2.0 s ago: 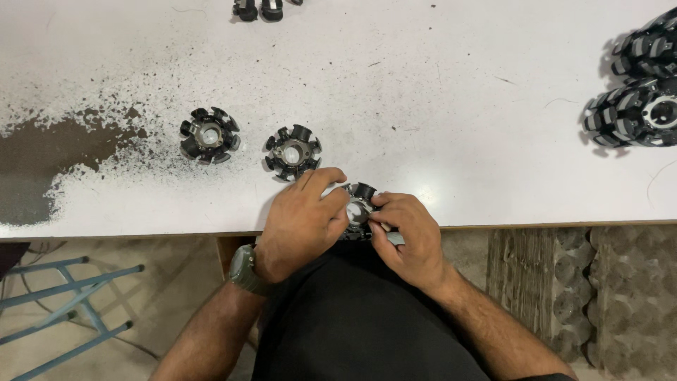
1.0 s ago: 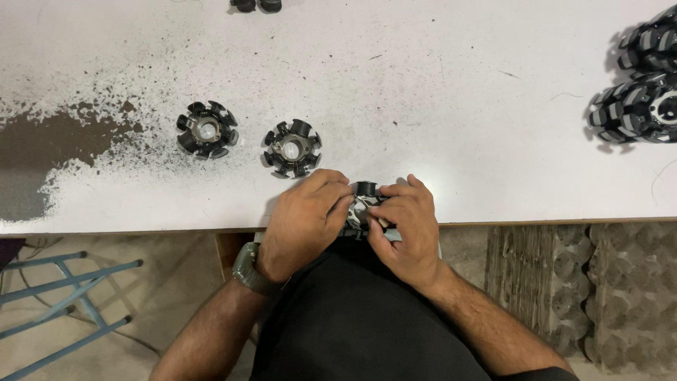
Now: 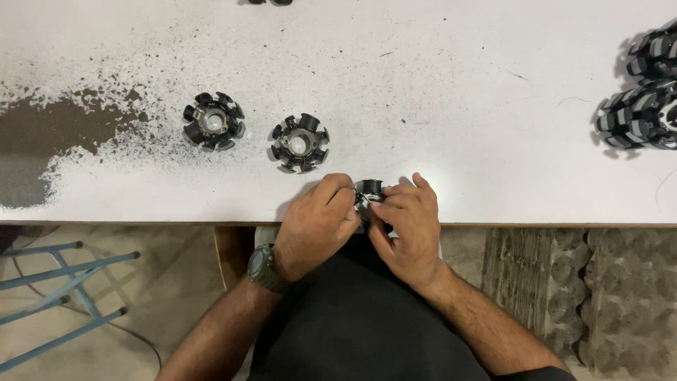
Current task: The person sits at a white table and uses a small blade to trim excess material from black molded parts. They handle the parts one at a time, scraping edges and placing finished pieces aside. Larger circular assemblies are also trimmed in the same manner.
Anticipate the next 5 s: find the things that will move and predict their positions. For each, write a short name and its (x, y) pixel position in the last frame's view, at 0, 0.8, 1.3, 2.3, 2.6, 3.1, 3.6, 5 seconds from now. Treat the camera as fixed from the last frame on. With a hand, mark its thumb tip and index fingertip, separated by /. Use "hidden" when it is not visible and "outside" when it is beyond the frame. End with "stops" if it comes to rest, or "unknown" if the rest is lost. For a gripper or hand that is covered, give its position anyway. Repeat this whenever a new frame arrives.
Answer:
black round stator assembly: (366, 204) (412, 172) (472, 132) stops
black round stator assembly: (298, 143) (298, 143) (347, 190) (355, 189) (351, 189) (355, 188) (355, 187) (348, 194)
small blade with taped handle: (371, 203) (419, 188) (396, 190) (382, 200) (376, 197) (382, 197) (379, 196) (379, 188)
left hand: (351, 205)/(350, 198) (319, 178)/(266, 126) (364, 207)/(341, 172) (355, 193)/(350, 183) (354, 197)/(351, 188) (355, 189)/(349, 189) (358, 190)/(352, 188) (349, 190)/(338, 173)
right hand: (372, 216)/(374, 208) (412, 190)/(415, 182) (397, 199)/(406, 190) (374, 198)/(377, 188) (372, 199)/(371, 188) (375, 200)/(377, 189) (373, 197)/(376, 188) (371, 190)/(374, 181)

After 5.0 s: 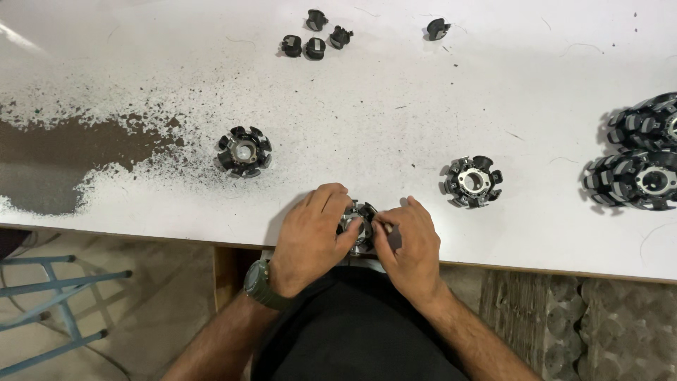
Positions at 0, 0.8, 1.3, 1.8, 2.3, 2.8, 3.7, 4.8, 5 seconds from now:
black round stator assembly: (358, 226) (362, 230) (362, 231) (361, 231) (432, 211) (452, 198) stops
black round stator assembly: (244, 151) (244, 151) (244, 151) (244, 151) (244, 151) (336, 209) (369, 223) (375, 222) (377, 221)
small blade with taped handle: (384, 224) (379, 233) (376, 235) (367, 226) (453, 207) (473, 212) (403, 222) (394, 233) (396, 234)
left hand: (356, 223)/(347, 207) (351, 221)/(350, 208) (343, 225)/(343, 213) (343, 229)/(342, 218) (303, 244)/(293, 230) (336, 246)/(315, 168) (336, 250)/(329, 244) (377, 231)/(375, 222) (377, 224)/(373, 220)
right hand: (376, 225)/(380, 217) (371, 235)/(376, 226) (368, 240)/(372, 229) (368, 234)/(370, 228) (446, 207)/(453, 202) (467, 217)/(480, 213) (395, 223)/(400, 215) (390, 235)/(393, 226) (392, 235)/(394, 226)

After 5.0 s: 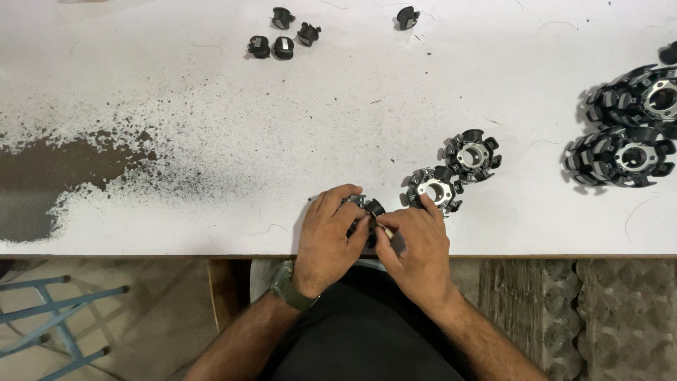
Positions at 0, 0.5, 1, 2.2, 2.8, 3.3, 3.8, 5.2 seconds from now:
black round stator assembly: (365, 218) (366, 219) (372, 226) (371, 228) (372, 230) (373, 229) (373, 227) (487, 158)
small blade with taped handle: (385, 230) (383, 230) (390, 230) (392, 222) (388, 232) (386, 233) (379, 222) (517, 207)
left hand: (365, 221)/(361, 217) (363, 223)/(360, 219) (367, 227)/(355, 212) (358, 220)/(359, 209) (364, 220)/(361, 210) (357, 226)/(355, 214) (357, 226)/(355, 215) (469, 193)/(487, 130)
right hand: (381, 230)/(381, 222) (379, 231)/(379, 221) (386, 230)/(393, 226) (385, 223)/(392, 216) (383, 236)/(390, 229) (380, 236)/(387, 231) (378, 233)/(381, 226) (516, 218)/(535, 213)

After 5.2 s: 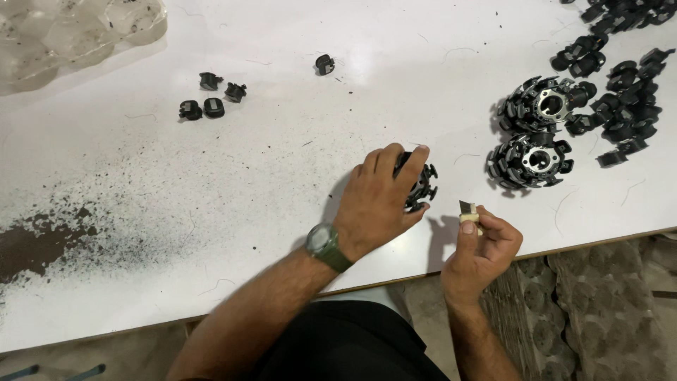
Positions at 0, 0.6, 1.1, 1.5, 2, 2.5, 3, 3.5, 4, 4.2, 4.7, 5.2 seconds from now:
black round stator assembly: (415, 180) (498, 127) stops
black round stator assembly: hidden hidden hidden outside outside outside (220, 193) (272, 239) (314, 258) (308, 262) (317, 256) (316, 260)
small blade with taped handle: (469, 215) (492, 206) (421, 208) (339, 249) (365, 231) (364, 228) (369, 216) (374, 212) (347, 249) (337, 254) (343, 253) (339, 265)
left hand: (421, 210)/(421, 150) (491, 160)/(498, 86) (274, 343)/(263, 299) (224, 252)/(207, 225) (315, 76)/(282, 41) (334, 77)/(319, 62) (253, 208)/(198, 157) (293, 259)/(270, 194) (320, 264)/(309, 251) (298, 271)/(289, 272) (319, 264)/(311, 246) (314, 265)/(308, 257)
right hand: (470, 226)/(486, 218) (492, 220)/(498, 214) (421, 210)/(427, 202) (340, 257)/(338, 248) (365, 232)/(366, 225) (364, 231)/(366, 224) (370, 221)/(372, 212) (373, 219)/(378, 204) (343, 255)/(348, 243) (332, 257)/(335, 246) (339, 259)/(339, 244) (336, 268)/(336, 258)

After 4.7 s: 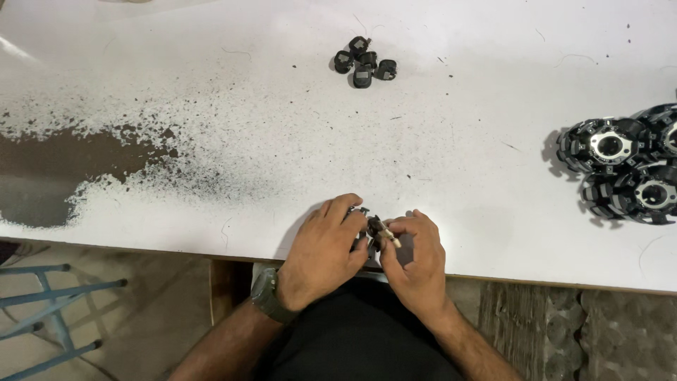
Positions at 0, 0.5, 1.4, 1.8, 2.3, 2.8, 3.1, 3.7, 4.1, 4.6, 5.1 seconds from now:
black round stator assembly: (369, 232) (364, 235) (364, 234) (363, 235) (365, 237) (368, 238) (360, 237) (363, 239) (364, 240) (364, 239) (388, 227)
small blade with taped handle: (390, 236) (385, 246) (383, 248) (382, 247) (391, 242) (388, 241) (384, 240) (379, 247) (380, 243) (371, 236) (399, 217)
left hand: (365, 240)/(362, 220) (358, 240)/(355, 230) (361, 240)/(356, 235) (362, 241)/(357, 236) (361, 237)/(351, 221) (356, 230)/(356, 218) (348, 230)/(349, 221) (352, 228)/(353, 218) (350, 233)/(351, 224) (351, 238)/(349, 229) (304, 205)/(304, 200)
right hand: (384, 240)/(390, 226) (380, 248)/(385, 239) (379, 251)/(384, 242) (377, 250)/(380, 240) (385, 243)/(388, 234) (381, 241)/(386, 232) (378, 242)/(382, 232) (373, 251)/(376, 240) (376, 248)/(379, 236) (373, 247)/(375, 237) (400, 227)/(400, 220)

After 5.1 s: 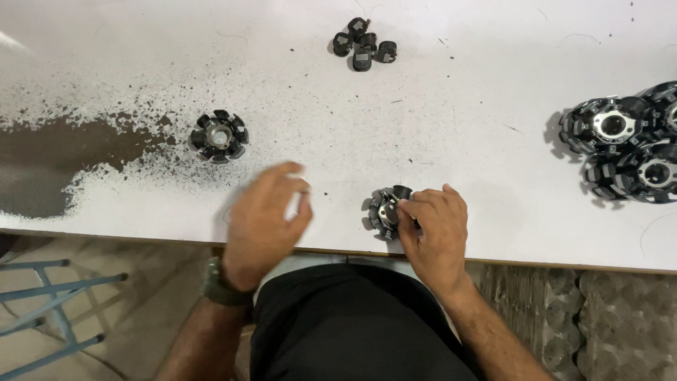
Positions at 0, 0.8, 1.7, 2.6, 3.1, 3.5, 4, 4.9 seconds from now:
black round stator assembly: (390, 212) (451, 168) (458, 166) stops
black round stator assembly: (219, 135) (340, 202) (343, 207) stops
small blade with taped handle: (400, 203) (461, 175) (367, 220) (369, 221) (368, 222) (373, 223) (373, 223) (374, 216)
left hand: (304, 192)/(304, 188) (356, 228)/(339, 157) (341, 216)/(341, 205) (345, 212)/(341, 213) (347, 212)/(343, 211) (348, 214)/(341, 214) (350, 211)/(343, 213) (360, 214)/(352, 207)
right hand: (401, 213)/(402, 206) (457, 179)/(463, 174) (361, 223)/(362, 211) (364, 224)/(366, 215) (362, 224)/(365, 215) (367, 222)/(371, 214) (366, 221)/(368, 214) (367, 217)/(369, 208)

